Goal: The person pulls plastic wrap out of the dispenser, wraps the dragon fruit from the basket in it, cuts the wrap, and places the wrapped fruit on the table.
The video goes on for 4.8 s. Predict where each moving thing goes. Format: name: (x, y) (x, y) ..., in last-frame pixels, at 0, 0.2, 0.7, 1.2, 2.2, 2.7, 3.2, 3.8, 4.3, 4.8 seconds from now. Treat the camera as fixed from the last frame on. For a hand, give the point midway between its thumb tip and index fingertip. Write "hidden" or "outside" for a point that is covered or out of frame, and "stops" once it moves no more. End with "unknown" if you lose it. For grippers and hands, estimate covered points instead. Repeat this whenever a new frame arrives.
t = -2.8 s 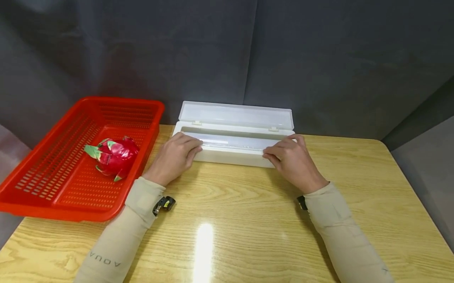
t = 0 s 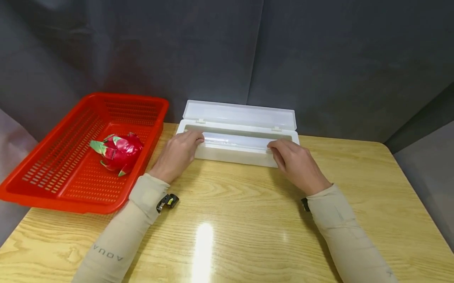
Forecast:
right hand: (277, 149) (277, 149) (278, 149) (277, 149) (280, 148) (281, 148) (282, 149) (283, 153) stops

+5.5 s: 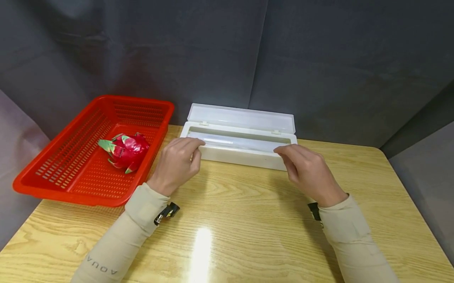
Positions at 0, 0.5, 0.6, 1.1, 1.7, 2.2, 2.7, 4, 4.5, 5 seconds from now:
left hand: (209, 146) (209, 145) (209, 144) (208, 144) (207, 143) (206, 142) (204, 139) stops
right hand: (285, 154) (286, 153) (287, 153) (288, 153) (290, 152) (292, 152) (293, 151) (298, 150) (300, 149) (301, 150)

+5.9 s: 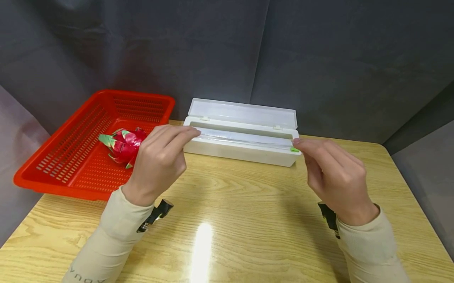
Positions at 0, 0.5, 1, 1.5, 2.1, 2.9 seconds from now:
right hand: (307, 146) (306, 146) (309, 147) (312, 148) (315, 150) (319, 155)

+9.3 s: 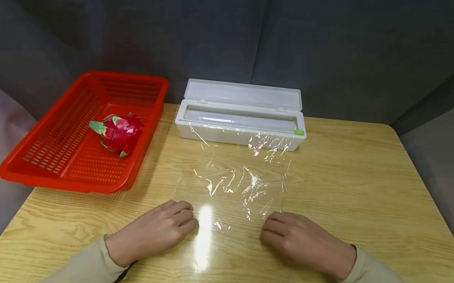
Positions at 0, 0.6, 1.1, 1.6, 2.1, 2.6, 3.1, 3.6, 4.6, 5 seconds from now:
left hand: (199, 221) (203, 219) (200, 224) (201, 227) (199, 226) (204, 212) (209, 192) (218, 172) (226, 158) (229, 151)
right hand: (272, 231) (271, 234) (274, 241) (275, 248) (275, 240) (288, 199) (300, 179) (306, 167) (307, 148) (305, 145)

